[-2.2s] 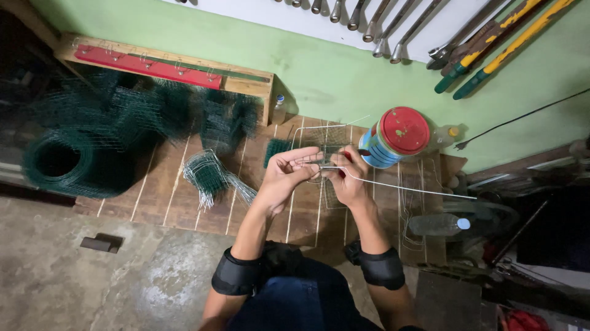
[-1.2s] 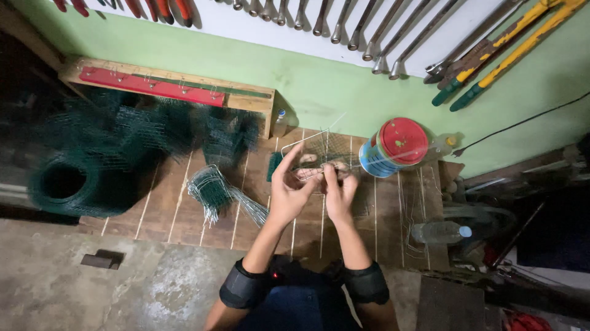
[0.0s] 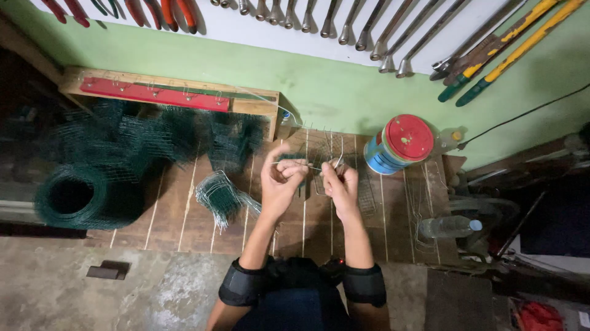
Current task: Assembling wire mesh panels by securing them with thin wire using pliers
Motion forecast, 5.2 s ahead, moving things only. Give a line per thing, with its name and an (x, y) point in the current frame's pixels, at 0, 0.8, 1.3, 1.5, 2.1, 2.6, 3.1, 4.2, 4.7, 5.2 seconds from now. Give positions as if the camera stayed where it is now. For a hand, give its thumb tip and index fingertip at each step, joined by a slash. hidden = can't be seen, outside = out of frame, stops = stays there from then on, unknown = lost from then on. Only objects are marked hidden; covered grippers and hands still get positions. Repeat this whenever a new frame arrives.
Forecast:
wire mesh panel with bent wire frame: (318, 149) (317, 151) (317, 157) (314, 160) (313, 160) (310, 149) (312, 151) (318, 153) stops
red-handled pliers: (336, 165) (336, 171) (345, 172) (339, 174) (336, 175) (313, 187) (309, 186) (325, 179) (328, 180) (318, 184)
left hand: (301, 169)/(294, 158) (302, 171)/(286, 170) (285, 180)/(296, 163) (299, 186)/(307, 169) (299, 182)/(305, 169) (299, 172)/(299, 158) (304, 174)/(303, 157) (304, 177)/(305, 155) (309, 180)/(309, 159) (312, 176)/(311, 162)
right hand: (324, 166)/(325, 176) (324, 168)/(327, 179) (333, 170)/(335, 178) (325, 174)/(327, 182) (324, 174)/(325, 181) (321, 177)/(310, 178) (313, 179)/(304, 178) (317, 175)/(322, 168) (315, 177)/(321, 175) (318, 177)/(313, 176)

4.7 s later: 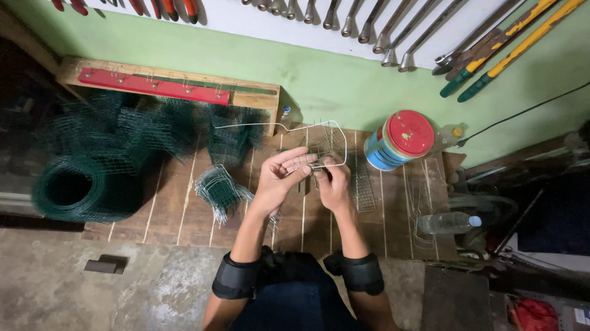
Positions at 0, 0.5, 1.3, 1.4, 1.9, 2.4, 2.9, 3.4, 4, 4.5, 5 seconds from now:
wire mesh panel with bent wire frame: (319, 144) (317, 144) (321, 147) (320, 148) (324, 147) (324, 146) (334, 152) (343, 148) (346, 148) stops
red-handled pliers: (325, 171) (315, 176) (329, 166) (328, 167) (330, 168) (327, 172) (348, 182) (360, 175) (364, 175) stops
left hand: (307, 170)/(307, 150) (310, 166)/(309, 152) (305, 169)/(307, 148) (306, 171)/(310, 150) (310, 173)/(313, 159) (313, 169)/(314, 154) (319, 176)/(319, 149) (325, 176)/(331, 151) (330, 170)/(331, 156) (326, 171)/(331, 153) (331, 174)/(333, 150)
right hand: (313, 168)/(319, 166) (315, 169)/(311, 167) (316, 171)/(325, 162) (316, 172)/(325, 162) (316, 175)/(326, 166) (318, 169)/(324, 169) (350, 176)/(340, 172) (357, 162)/(352, 170) (356, 164)/(352, 173) (358, 163)/(355, 170) (357, 161)/(354, 168)

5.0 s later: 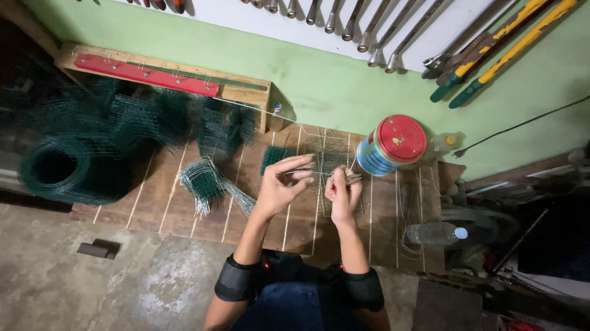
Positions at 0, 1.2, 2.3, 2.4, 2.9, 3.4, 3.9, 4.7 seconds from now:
wire mesh panel with bent wire frame: (327, 154) (324, 159) (327, 153) (326, 153) (324, 154) (321, 152) (321, 152) (314, 153)
red-handled pliers: (347, 181) (339, 186) (342, 184) (340, 185) (335, 187) (336, 185) (337, 182) (329, 185)
left hand: (309, 182)/(312, 158) (301, 176)/(300, 164) (320, 180)/(320, 161) (319, 181)/(319, 162) (313, 179)/(314, 161) (312, 175)/(313, 159) (315, 172)/(316, 160) (305, 174)/(308, 167)
right hand: (338, 170)/(334, 177) (329, 175)/(327, 187) (335, 172)/(332, 179) (334, 173)/(330, 180) (328, 174)/(325, 181) (328, 173)/(324, 175) (323, 177)/(324, 165) (317, 174)/(315, 176)

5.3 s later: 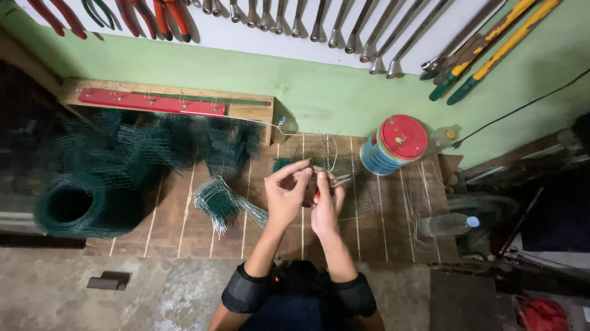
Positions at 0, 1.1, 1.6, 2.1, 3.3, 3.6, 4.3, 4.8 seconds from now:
wire mesh panel with bent wire frame: (312, 152) (316, 163) (322, 153) (324, 155) (322, 153) (319, 150) (314, 151) (325, 150)
left hand: (309, 172)/(309, 162) (293, 164)/(280, 136) (310, 178)/(309, 160) (307, 173)/(307, 161) (309, 176)/(309, 159) (307, 176)/(305, 159) (303, 171)/(301, 157) (315, 169)/(311, 155)
right hand: (325, 174)/(316, 176) (322, 170)/(318, 179) (342, 169)/(330, 171) (337, 174)/(329, 179) (339, 169)/(329, 171) (335, 169)/(323, 170) (324, 172)/(317, 171) (337, 170)/(328, 170)

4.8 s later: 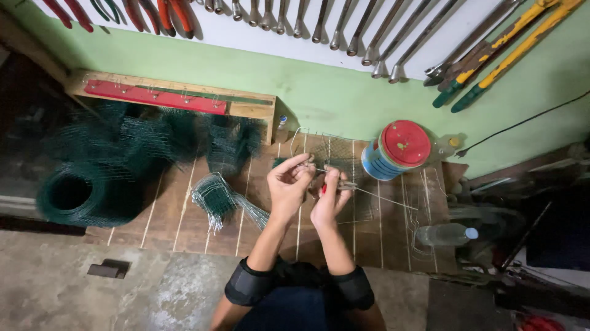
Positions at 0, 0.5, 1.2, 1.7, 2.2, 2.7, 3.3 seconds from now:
red-handled pliers: (336, 187) (349, 187) (359, 187) (354, 190) stops
left hand: (310, 170)/(307, 156) (324, 172)/(319, 157) (333, 177)/(325, 153) (334, 177)/(320, 150) (333, 178)/(318, 152) (329, 174)/(322, 155) (334, 181)/(332, 157)
right hand: (333, 172)/(324, 172) (348, 171)/(339, 173) (359, 173)/(351, 170) (353, 175)/(345, 173) (352, 176)/(344, 177) (347, 176)/(336, 175) (348, 174)/(339, 178)

